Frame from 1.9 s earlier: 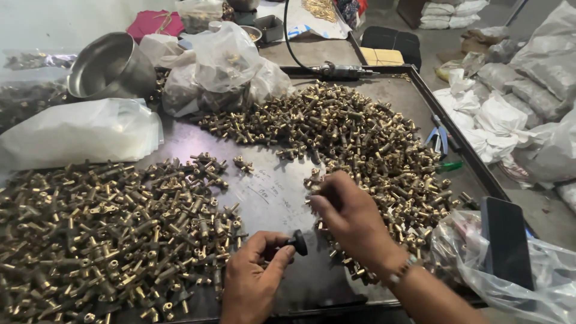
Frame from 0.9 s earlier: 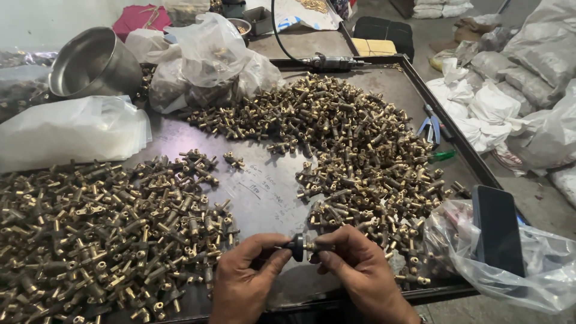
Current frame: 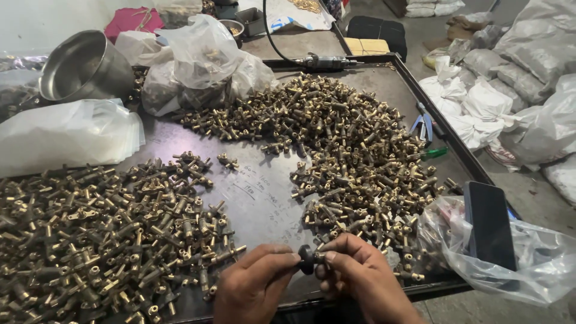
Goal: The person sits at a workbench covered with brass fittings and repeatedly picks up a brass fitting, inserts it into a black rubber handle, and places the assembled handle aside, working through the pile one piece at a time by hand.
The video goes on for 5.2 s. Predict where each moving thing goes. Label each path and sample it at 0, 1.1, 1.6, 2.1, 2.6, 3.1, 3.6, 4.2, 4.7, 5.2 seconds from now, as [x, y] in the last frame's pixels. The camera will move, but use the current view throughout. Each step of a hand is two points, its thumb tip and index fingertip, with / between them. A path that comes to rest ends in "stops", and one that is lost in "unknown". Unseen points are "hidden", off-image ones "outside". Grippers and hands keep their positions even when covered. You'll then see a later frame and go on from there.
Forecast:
black knob-shaped handle: [305, 259] [294, 246] [299, 249] [299, 259] [306, 259] [302, 254] [304, 256] [297, 245] [301, 254] [302, 260]
brass fitting: hidden hidden [320, 249] [310, 258] [321, 258] hidden hidden hidden hidden hidden
brass fitting: hidden hidden hidden hidden hidden hidden hidden [318, 244] [317, 254] [317, 259]
left hand: [294, 268]/[293, 258] [286, 257]/[281, 243] [291, 257]/[290, 247] [286, 257]/[290, 246] [294, 266]/[293, 254] [293, 264]/[293, 247] [295, 262]/[293, 249] [289, 255]/[286, 244] [293, 264]/[293, 251] [289, 260]/[293, 247]
right hand: [332, 255]/[326, 254] [334, 205]/[341, 190] [327, 258]/[324, 246] [320, 270]/[316, 261] [323, 261]/[320, 256] [292, 217]/[284, 169] [305, 197]/[304, 183] [330, 241]/[320, 247] [325, 256]/[315, 252] [320, 269]/[315, 257]

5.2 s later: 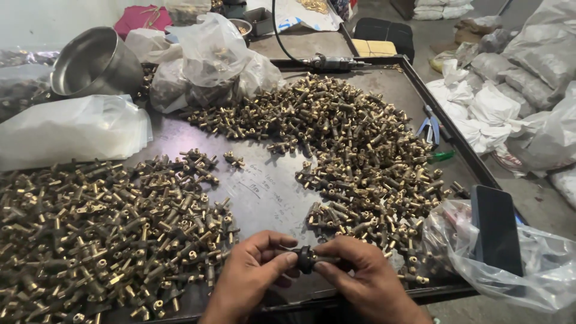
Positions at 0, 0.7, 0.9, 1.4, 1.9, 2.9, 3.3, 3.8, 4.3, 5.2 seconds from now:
black knob-shaped handle: [304, 259] [317, 260] [304, 245] [305, 250] [303, 249] [291, 234] [299, 239] [298, 245] [295, 241] [282, 234]
brass fitting: [320, 258] [330, 255] [341, 223] hidden hidden hidden hidden hidden hidden hidden
brass fitting: hidden hidden hidden hidden hidden [314, 223] [322, 240] [312, 245] [312, 240] hidden
left hand: [291, 258]/[295, 246] [305, 272]/[305, 261] [296, 257]/[292, 245] [296, 260]/[294, 244] [295, 259]/[291, 246] [284, 245]/[280, 235] [292, 249]/[288, 235] [285, 244]/[289, 241] [286, 251]/[285, 239] [278, 244]/[274, 238]
right hand: [322, 269]/[317, 256] [334, 252]/[334, 271] [344, 234]/[340, 253] [325, 226]/[326, 210] [322, 220]/[328, 216] [323, 239]/[321, 224] [335, 250]/[326, 236] [324, 249]/[316, 237] [321, 242]/[315, 233] [316, 266]/[315, 248]

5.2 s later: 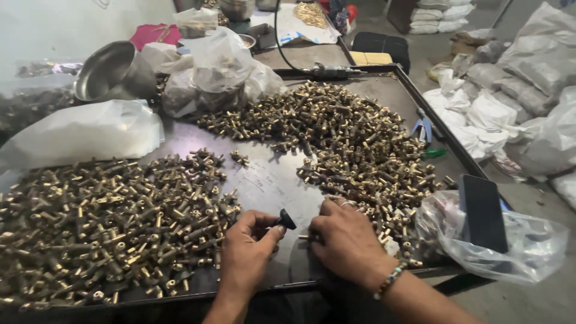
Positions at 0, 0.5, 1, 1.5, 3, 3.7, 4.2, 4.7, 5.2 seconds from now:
black knob-shaped handle: [285, 220] [309, 225] [322, 221] [326, 226] [319, 225] [310, 216] [309, 216] [316, 213] [318, 214]
brass fitting: hidden [332, 225] [338, 221] [339, 225] [331, 225] [320, 153] hidden hidden hidden
left hand: [281, 228]/[277, 223] [304, 232]/[303, 224] [314, 226]/[313, 218] [318, 233]/[316, 220] [312, 230]/[313, 220] [305, 223]/[300, 217] [304, 222]/[300, 214] [310, 219]/[309, 211] [313, 221]/[311, 212]
right hand: [316, 247]/[315, 232] [339, 223]/[345, 215] [349, 213]/[338, 229] [342, 220]/[333, 239] [337, 222]/[333, 234] [321, 177]/[318, 157] [325, 228]/[333, 218] [351, 197]/[345, 202] [348, 207]/[344, 213]

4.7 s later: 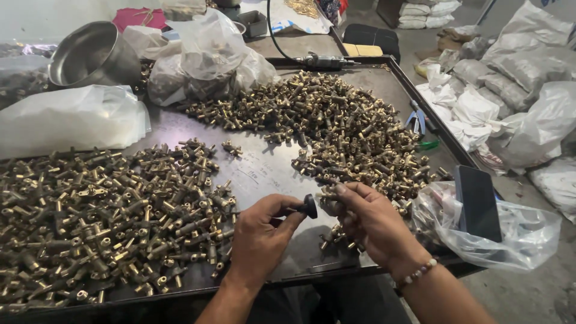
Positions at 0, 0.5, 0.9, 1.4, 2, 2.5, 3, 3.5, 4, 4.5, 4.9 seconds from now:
black knob-shaped handle: [308, 207] [309, 209] [313, 216] [309, 214] [306, 210] [306, 210] [309, 211] [314, 214] [315, 224] [312, 225] [323, 226]
brass fitting: [330, 195] [329, 207] [325, 214] [324, 213] [305, 177] hidden hidden hidden hidden hidden hidden
brass fitting: hidden hidden hidden hidden hidden hidden [332, 207] [334, 216] [328, 222] [325, 223] [334, 227]
left hand: [302, 213]/[300, 205] [304, 216]/[302, 207] [305, 223]/[305, 213] [302, 223]/[303, 208] [300, 216]/[298, 209] [299, 217]/[296, 209] [304, 218]/[300, 210] [308, 221]/[307, 212] [305, 221]/[309, 214] [302, 222]/[308, 219] [315, 232]/[317, 220]
right hand: [342, 190]/[336, 196] [340, 201]/[335, 207] [331, 211]/[327, 214] [330, 216]/[325, 218] [324, 175]/[317, 164] [338, 245]/[324, 229] [337, 218]/[345, 210] [340, 224]/[338, 212] [335, 232]/[331, 220] [333, 234]/[330, 222] [342, 230]/[337, 221]

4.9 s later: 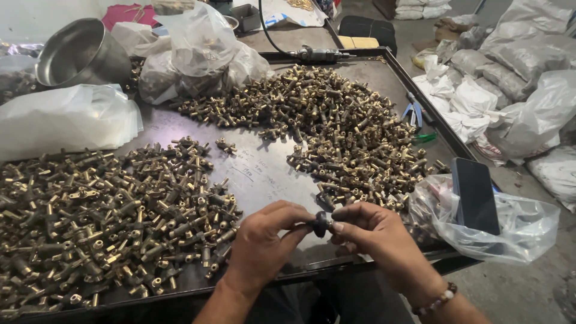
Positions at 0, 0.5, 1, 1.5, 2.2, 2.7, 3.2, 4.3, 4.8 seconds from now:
black knob-shaped handle: [320, 223] [306, 208] [306, 212] [303, 203] [310, 210] [304, 223] [318, 220] [301, 208] [302, 202]
brass fitting: [331, 223] [332, 176] hidden hidden hidden hidden hidden hidden hidden
brass fitting: hidden hidden [339, 189] [326, 191] [327, 211] [316, 222] [332, 221] hidden hidden
left hand: [311, 229]/[313, 217] [301, 214]/[298, 206] [300, 217]/[297, 210] [296, 209]/[295, 200] [303, 218]/[303, 208] [295, 217]/[299, 214] [311, 227]/[311, 216] [295, 214]/[291, 209] [296, 209]/[293, 201]
right hand: [340, 226]/[334, 218] [351, 181]/[344, 171] [339, 193]/[341, 183] [331, 201]/[336, 195] [335, 219]/[331, 208] [324, 227]/[323, 216] [338, 220]/[335, 230] [322, 184]/[332, 176] [342, 190]/[334, 193]

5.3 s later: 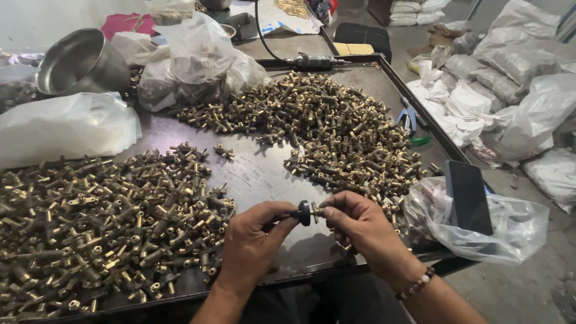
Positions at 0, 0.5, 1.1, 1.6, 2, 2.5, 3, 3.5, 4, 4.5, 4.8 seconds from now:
brass fitting: [318, 212] [318, 222] [339, 208] hidden hidden hidden hidden hidden hidden hidden hidden
left hand: [296, 219]/[294, 209] [294, 224]/[297, 219] [302, 222]/[299, 212] [293, 219]/[288, 213] [298, 224]/[294, 215] [294, 221]/[291, 214] [297, 220]/[292, 213] [301, 223]/[299, 214] [300, 220]/[299, 211] [295, 224]/[299, 218] [304, 228]/[303, 213]
right hand: [328, 209]/[323, 209] [321, 225]/[319, 217] [341, 207]/[335, 222] [342, 221]/[341, 206] [336, 233]/[336, 222] [315, 239]/[326, 221] [329, 217]/[333, 209] [339, 213]/[332, 209] [336, 218]/[330, 214] [324, 232]/[320, 218] [328, 221]/[328, 224]

